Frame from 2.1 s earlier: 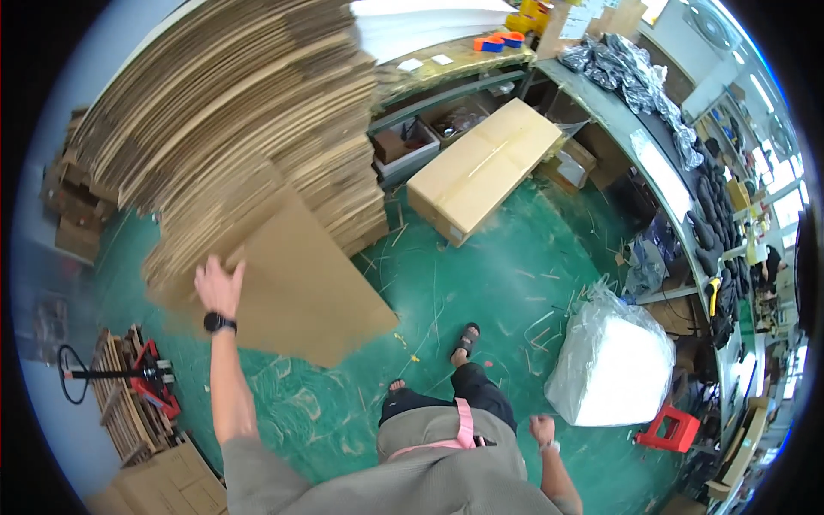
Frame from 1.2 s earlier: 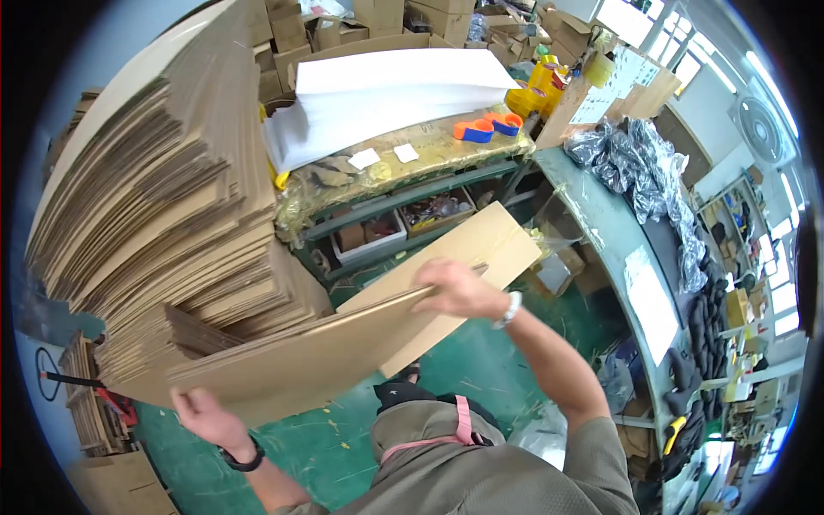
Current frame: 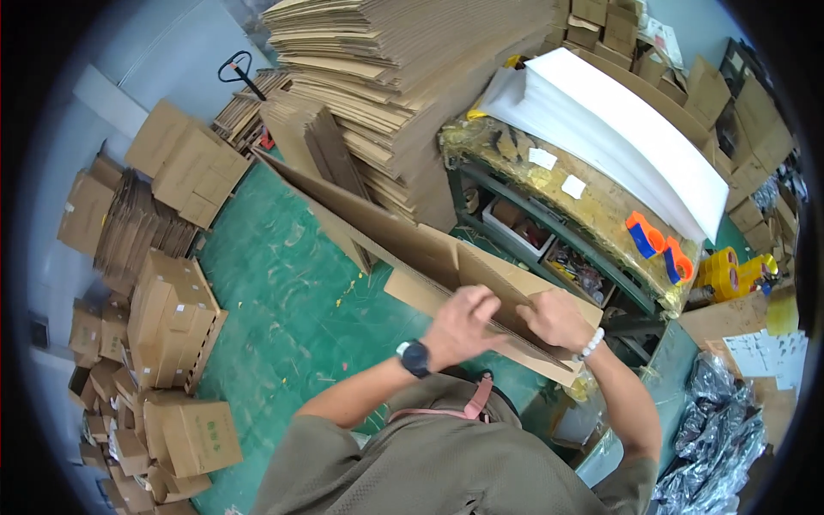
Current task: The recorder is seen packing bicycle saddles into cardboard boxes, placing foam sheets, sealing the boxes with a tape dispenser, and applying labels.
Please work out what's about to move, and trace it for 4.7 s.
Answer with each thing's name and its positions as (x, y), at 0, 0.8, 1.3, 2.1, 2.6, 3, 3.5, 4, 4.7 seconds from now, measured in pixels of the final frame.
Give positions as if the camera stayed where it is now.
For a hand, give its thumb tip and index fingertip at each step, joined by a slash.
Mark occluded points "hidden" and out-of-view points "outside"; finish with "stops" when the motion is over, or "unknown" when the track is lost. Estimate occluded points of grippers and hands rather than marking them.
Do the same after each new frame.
long cardboard box: (418, 264) (465, 264) (446, 279) (462, 246) (501, 263) (485, 272) (453, 257) (448, 260) (444, 244)
orange and blue tape dispenser: (645, 234) (645, 234) (645, 234) (645, 234) (645, 234) (644, 237) (528, 203) (494, 248) (444, 333)
left hand: (503, 339)/(496, 302) (298, 224)/(291, 218) (349, 285)/(367, 263) (391, 264)/(388, 235) (441, 262)/(444, 233) (452, 269)/(451, 241) (467, 275)/(471, 248) (465, 270)/(469, 244) (454, 246)/(455, 225)
right hand: (523, 317)/(538, 321) (642, 338)/(647, 329) (565, 344)/(584, 317) (547, 221)/(545, 198) (553, 261)/(560, 253) (644, 253)/(650, 247) (523, 195)/(530, 202) (485, 267)/(509, 254) (439, 347)/(456, 331)

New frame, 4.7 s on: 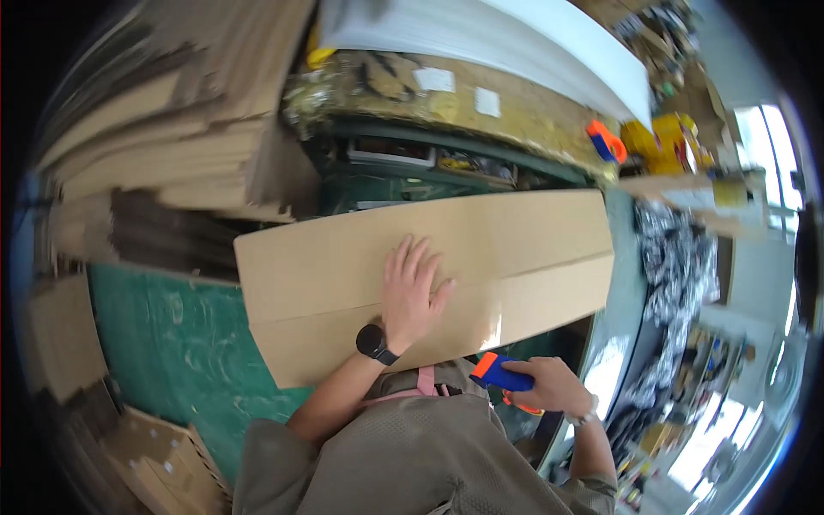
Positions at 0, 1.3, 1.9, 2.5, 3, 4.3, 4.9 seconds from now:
long cardboard box: (431, 283) (443, 238) (410, 263) (444, 271) (435, 280) (442, 280) (409, 241)
orange and blue tape dispenser: (507, 380) (313, 297) (549, 264) (637, 246) (585, 151) (580, 144) (580, 144)
left hand: (446, 280)/(427, 250) (264, 272)/(267, 264) (258, 289)/(239, 294) (483, 250)/(464, 221) (473, 261)/(459, 230) (281, 353)/(265, 358) (395, 418)/(387, 413)
right hand: (511, 393)/(504, 362) (337, 319)/(301, 292) (564, 280)/(538, 258) (646, 259)/(631, 244) (585, 174)/(590, 152) (635, 282)/(628, 288) (575, 363)/(559, 360)

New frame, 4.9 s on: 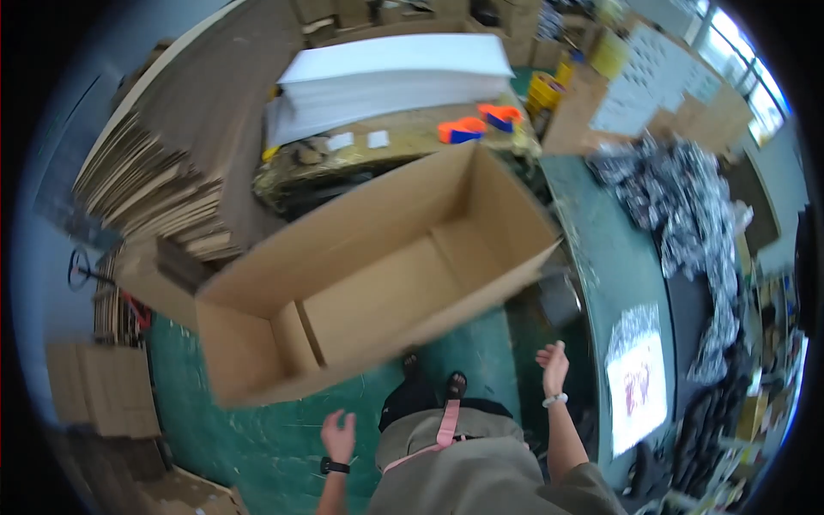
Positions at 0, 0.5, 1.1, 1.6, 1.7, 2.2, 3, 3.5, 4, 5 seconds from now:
long cardboard box: (373, 277) (410, 265) stops
bagged black bicycle saddle: hidden (716, 354) (716, 354) (703, 325) (690, 304) (665, 286) (316, 267) (307, 284) (292, 280) hidden
bagged black bicycle saddle: hidden hidden (729, 321) (729, 321) (729, 321) (703, 341) (489, 226) (359, 316) (326, 284) hidden
left hand: (344, 414)/(338, 410) (443, 314)/(434, 308) (597, 301)/(596, 288) (669, 327)/(668, 304) (658, 321)/(658, 293) (633, 308)/(626, 282) (314, 292)/(295, 284) (329, 315)/(304, 314) (309, 306)/(298, 301) (637, 225)/(631, 196)
right hand: (559, 339)/(543, 344) (517, 353)/(512, 361) (662, 360)/(678, 364) (667, 337)/(678, 346) (660, 328)/(666, 327) (687, 344)/(694, 352) (542, 248)/(532, 220) (355, 279)/(350, 283) (360, 281)/(362, 278) (667, 250)/(667, 268)

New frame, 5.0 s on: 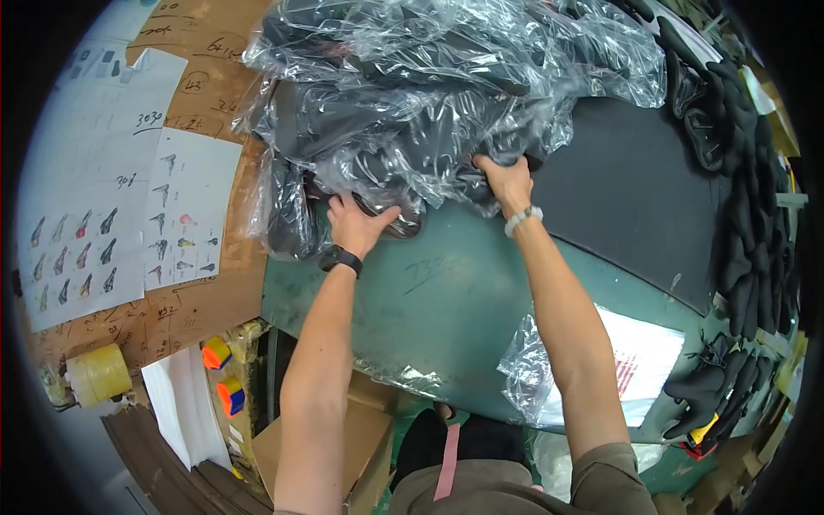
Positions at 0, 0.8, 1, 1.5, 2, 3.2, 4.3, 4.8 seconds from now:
bagged black bicycle saddle: (382, 200) (362, 309) (406, 324) (292, 448) (332, 478) stops
bagged black bicycle saddle: (496, 170) (487, 289) (493, 280) (500, 256) (304, 486) (352, 474) (331, 479) (331, 479)
bagged black bicycle saddle: (287, 209) (287, 209) (287, 209) (287, 209) (287, 209) (287, 209) (342, 318) (252, 491)
bagged black bicycle saddle: hidden (382, 197) (382, 197) (382, 197) (382, 197) (382, 197) (444, 301) (464, 261)
left hand: (395, 212)/(344, 190) (392, 364)/(373, 346) (418, 314)/(375, 304) (329, 444)/(303, 419) (364, 475)/(355, 467) (360, 474)/(352, 460) (377, 301)/(347, 285) (286, 508)/(259, 482)
right hand: (476, 165)/(511, 163) (509, 332)/(521, 289) (508, 319)/(528, 270) (513, 295)/(532, 269) (330, 507)/(307, 472) (331, 402)/(326, 385) (444, 290)/(462, 265) (456, 257)/(475, 235)

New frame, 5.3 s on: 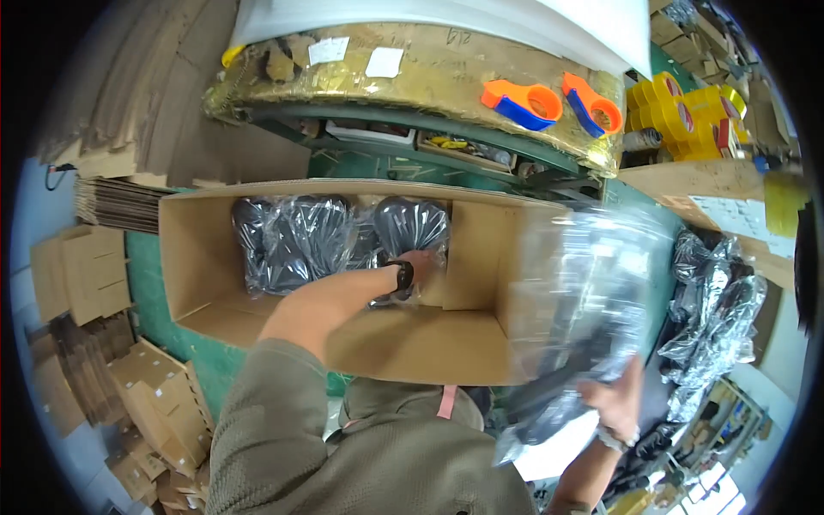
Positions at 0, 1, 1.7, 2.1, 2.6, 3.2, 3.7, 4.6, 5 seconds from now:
white foam sheet: (541, 15) (541, 15) (541, 15) (541, 15) (541, 15) (541, 15) outside (343, 256) (360, 254)
bagged black bicycle saddle: (409, 232) (390, 241) (390, 241) (390, 241) (390, 241) (390, 241) (390, 241) hidden hidden
bagged black bicycle saddle: (577, 367) (420, 281) (418, 283) (417, 284) (417, 284) (417, 284) (417, 284) hidden hidden
bagged black bicycle saddle: (702, 280) (702, 280) (683, 276) (620, 296) (457, 306) (464, 243) (469, 247) hidden hidden
bagged black bicycle saddle: hidden hidden (728, 301) (721, 297) (700, 295) (602, 309) (594, 306) (600, 298) (617, 340)
left hand: (408, 273)/(410, 269) (411, 295)/(420, 279) (627, 294)/(623, 266) (601, 319)/(591, 281) (457, 360)/(424, 307) (477, 278)/(445, 257) outside (369, 295)/(374, 290) (408, 307)/(415, 286)
right hand: (571, 377)/(585, 328) (588, 300)/(603, 281) (661, 301)/(667, 307) (694, 302)/(705, 309) (680, 312)/(681, 317) (566, 333)/(584, 340) (561, 329)/(577, 339) (574, 330)/(582, 341) (587, 406)/(598, 382)

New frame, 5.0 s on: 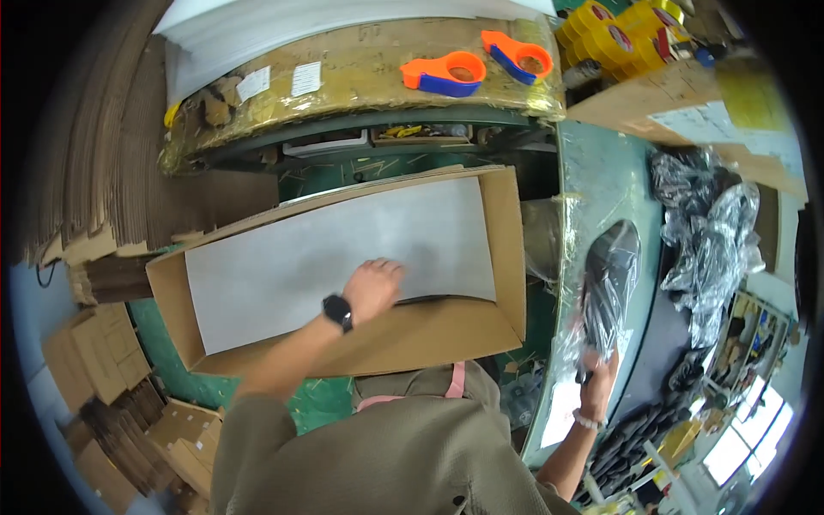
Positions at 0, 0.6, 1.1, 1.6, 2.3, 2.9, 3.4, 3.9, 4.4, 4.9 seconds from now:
bagged black bicycle saddle: (609, 283) (442, 265) (383, 294) hidden hidden hidden hidden (454, 242) stops
bagged black bicycle saddle: hidden hidden (701, 255) (691, 258) (687, 246) (664, 272) (662, 290) (418, 299) (371, 261) (374, 244)
bagged black bicycle saddle: hidden hidden hidden hidden hidden (666, 259) (639, 266) (618, 284) (613, 321) (556, 328)
left hand: (398, 296)/(400, 275) (421, 218)/(425, 225) (365, 233)/(355, 216) (656, 267)/(662, 250) (651, 273)/(660, 262) (608, 298)/(631, 287) (632, 312)/(642, 292) (348, 245)/(355, 233) (369, 281)/(365, 275) (381, 241)/(366, 227)
right hand: (593, 356)/(601, 330) (530, 339)/(541, 318) (639, 292)/(643, 293) (659, 266)/(663, 280) (661, 266)/(671, 266) (611, 317)/(613, 305) (649, 254)/(645, 254) (627, 269)/(638, 267) (627, 317)/(656, 299) (563, 339)/(606, 299)

